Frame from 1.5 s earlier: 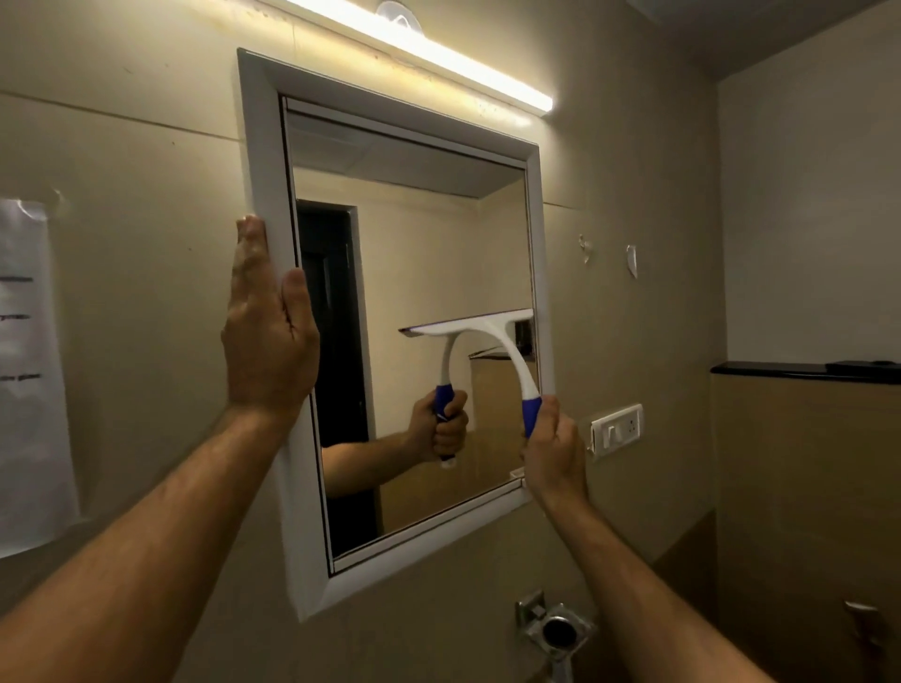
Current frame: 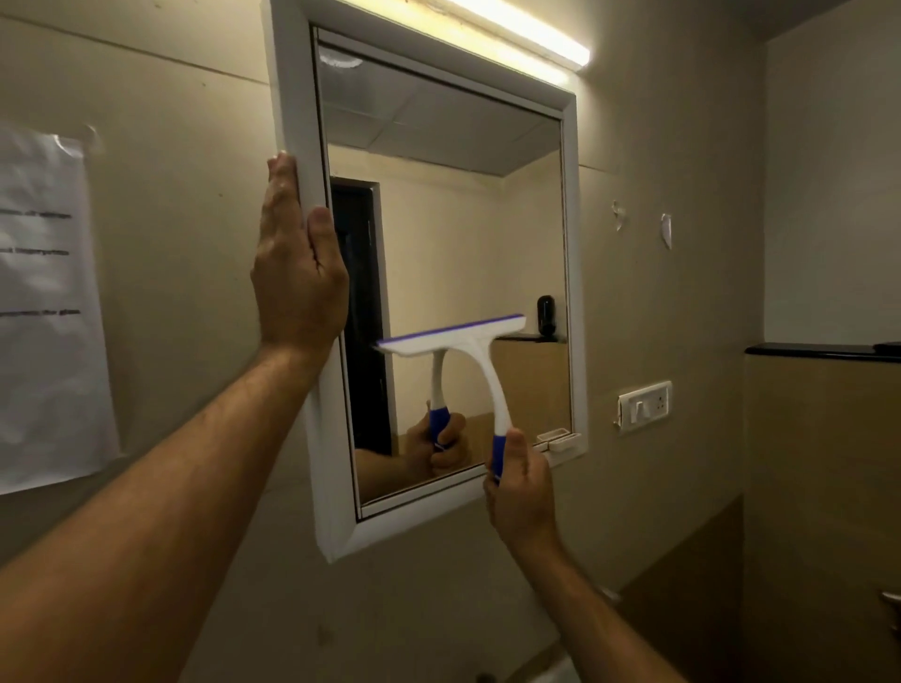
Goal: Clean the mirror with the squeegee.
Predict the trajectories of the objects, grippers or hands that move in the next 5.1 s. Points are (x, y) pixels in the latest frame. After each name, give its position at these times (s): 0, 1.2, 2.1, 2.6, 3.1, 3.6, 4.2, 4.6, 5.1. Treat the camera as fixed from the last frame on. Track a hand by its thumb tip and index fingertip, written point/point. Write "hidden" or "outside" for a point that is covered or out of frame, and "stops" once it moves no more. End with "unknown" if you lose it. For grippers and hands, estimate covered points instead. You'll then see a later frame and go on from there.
white squeegee with blue handle: (497, 394) (550, 421) (563, 371) (572, 420) (566, 481) (567, 463) (568, 466) (574, 455) (519, 455)
left hand: (315, 204)/(277, 156) (311, 209)/(278, 161) (311, 214)/(275, 164) (314, 268)/(283, 217) (315, 304)/(285, 254) (314, 313)/(283, 263) (316, 318)/(283, 265) stops
right hand: (512, 435)/(488, 458) (572, 462)/(543, 488) (581, 392)/(552, 428) (595, 447)/(564, 480) (589, 514)/(562, 545) (587, 492)/(562, 524) (591, 491)/(565, 531) (598, 475)/(569, 516) (545, 483)/(519, 519)

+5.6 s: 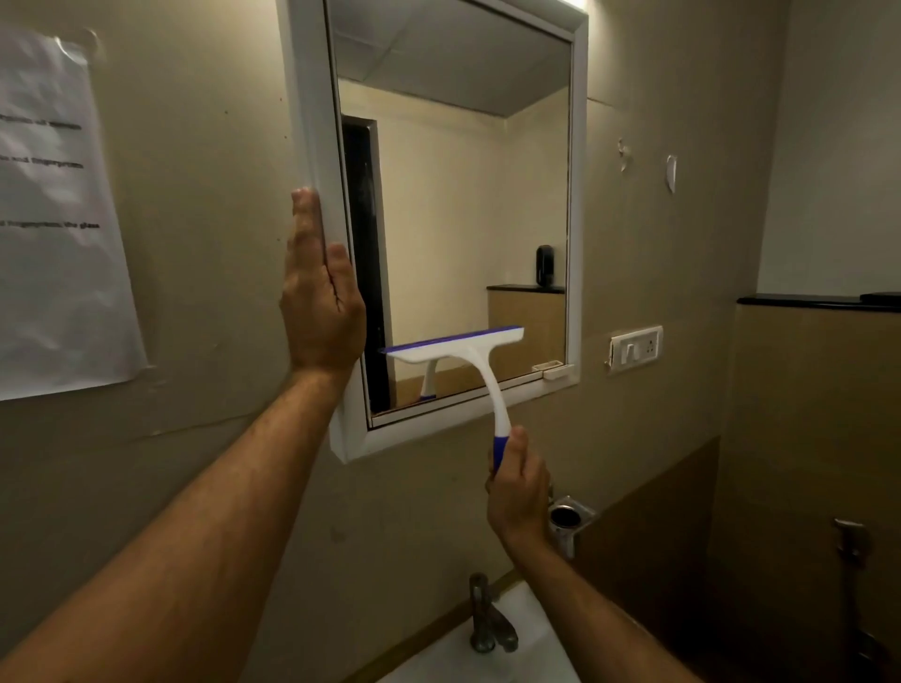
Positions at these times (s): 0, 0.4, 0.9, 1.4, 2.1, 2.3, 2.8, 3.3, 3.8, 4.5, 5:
white squeegee with blue handle: (497, 399) (483, 340) (478, 345) (484, 423) (490, 407) (485, 384) (493, 393) (498, 443) (508, 444) (504, 396) (493, 439)
left hand: (328, 244)/(296, 194) (327, 243)/(297, 194) (326, 246)/(299, 201) (326, 247)/(301, 202) (318, 251)/(301, 205) (321, 250)/(301, 207) (319, 255)/(301, 211) (323, 258)/(303, 215) (326, 259)/(304, 218) stops
right hand: (517, 432)/(497, 453) (499, 371)/(475, 397) (494, 377)/(469, 403) (505, 455)/(483, 483) (509, 438)/(484, 469) (503, 414)/(474, 445) (512, 420)/(490, 456) (519, 463)/(500, 506) (529, 462)/(511, 506) (525, 417)/(501, 456) (517, 459)/(501, 501)

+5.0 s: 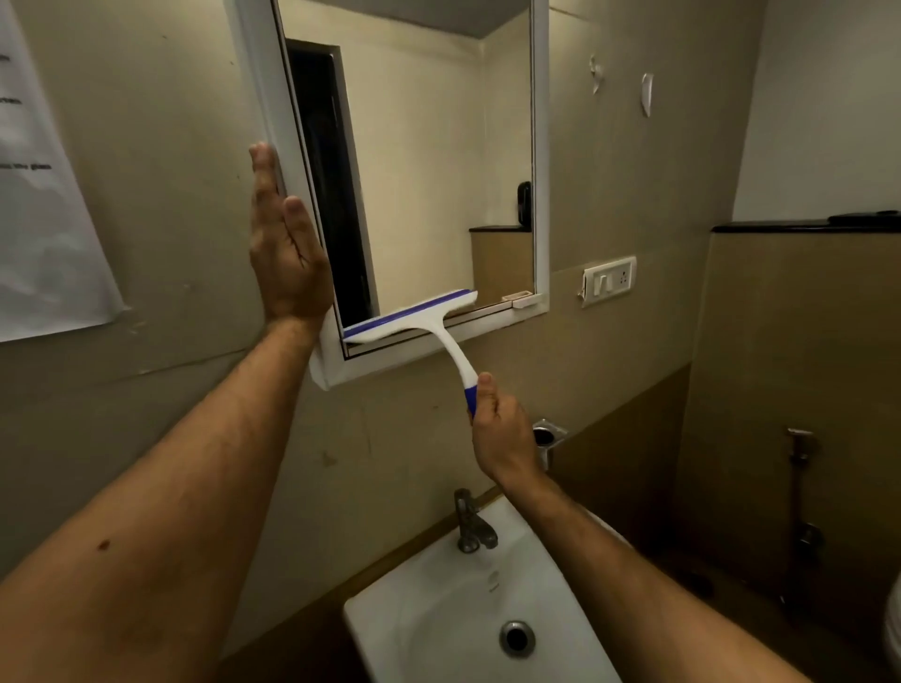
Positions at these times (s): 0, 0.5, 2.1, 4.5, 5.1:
white squeegee with blue handle: (460, 360) (464, 369) (539, 248) (463, 51) (433, 83)
left hand: (285, 199)/(259, 155) (288, 210)/(262, 166) (275, 163)/(253, 117) (268, 58)/(226, 3) (261, 56)/(227, 3)
right hand: (482, 376)/(470, 414) (484, 383)/(474, 422) (562, 257)/(536, 300) (482, 78)/(453, 115) (448, 109)/(419, 148)

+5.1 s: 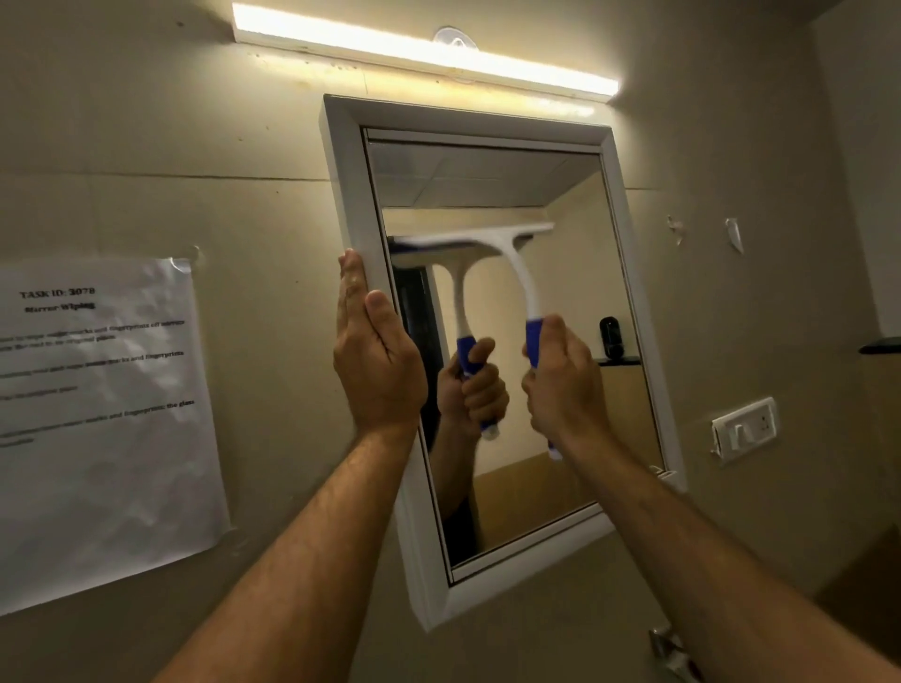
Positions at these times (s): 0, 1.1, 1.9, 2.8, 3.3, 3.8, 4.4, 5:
white squeegee with blue handle: (531, 289) (533, 317) (532, 358) (568, 532) (571, 563) (573, 553) (589, 589) (622, 584)
left hand: (372, 295)/(347, 258) (374, 296)/(349, 257) (365, 298)/(347, 261) (373, 378)/(359, 342) (378, 394)/(363, 357) (377, 400)/(364, 362) (379, 407)/(367, 368) (380, 422)/(369, 380)
right hand: (550, 311)/(520, 346) (557, 346)/(531, 380) (553, 394)/(529, 429) (597, 591)/(573, 609) (605, 629)/(578, 653) (606, 613)/(581, 637) (627, 656)/(610, 680) (660, 639)/(640, 665)

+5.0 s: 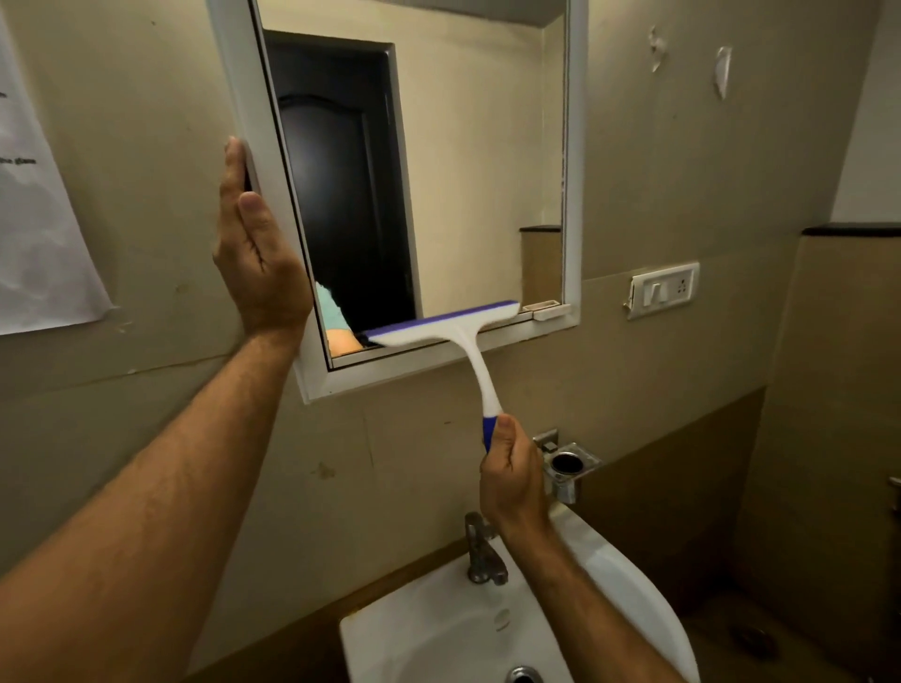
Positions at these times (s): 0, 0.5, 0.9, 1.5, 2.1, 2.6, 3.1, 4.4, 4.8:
white squeegee with blue handle: (484, 380) (532, 355) (543, 303) (549, 229) (534, 167) (547, 39) (553, 13) (548, 84) (548, 220)
left hand: (245, 200)/(233, 153) (238, 198)/(230, 150) (235, 195)/(229, 148) (237, 197)/(229, 149) (239, 196)/(228, 150) (341, 150)/(383, 164) (248, 186)/(239, 129) (481, 136)/(473, 167) (225, 199)/(214, 151)
right hand: (501, 419)/(485, 438) (548, 388)/(528, 410) (559, 334)/(538, 354) (572, 254)/(546, 288) (554, 194)/(526, 234) (566, 68)/(530, 120) (573, 38)/(538, 94) (569, 111)/(538, 162) (556, 252)/(538, 278)

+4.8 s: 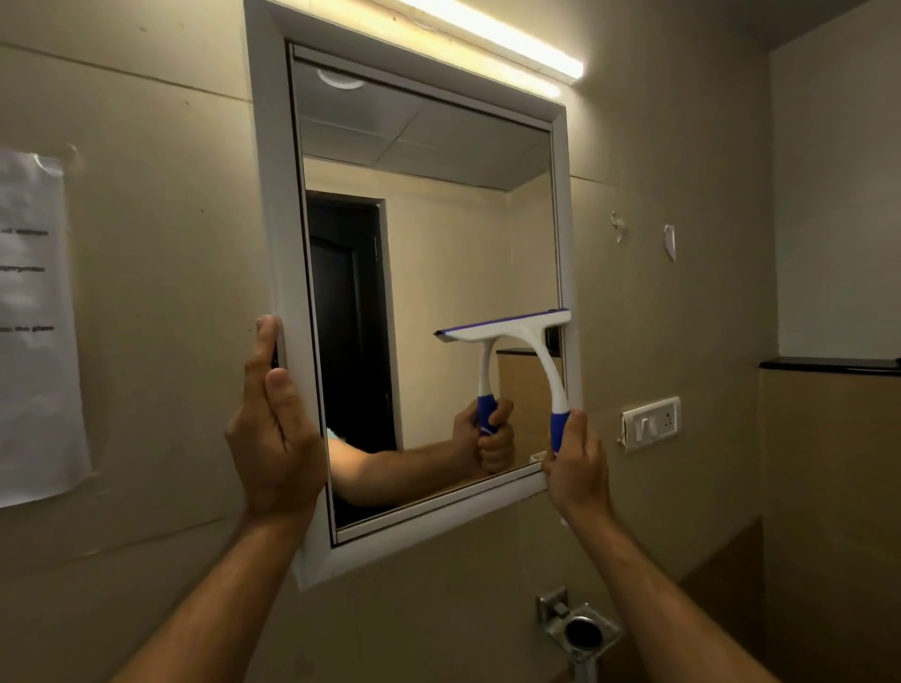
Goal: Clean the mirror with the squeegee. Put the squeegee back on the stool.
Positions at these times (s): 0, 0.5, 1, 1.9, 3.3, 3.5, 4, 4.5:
white squeegee with blue handle: (556, 379) (559, 398) (556, 409) (568, 528) outside outside outside outside
left hand: (253, 373)/(247, 326) (270, 371)/(262, 323) (267, 377)/(261, 328) (248, 416)/(261, 366) unknown
right hand: (567, 410)/(550, 433) (579, 434)/(555, 450) (574, 443)/(553, 459) (565, 568)/(557, 593) unknown

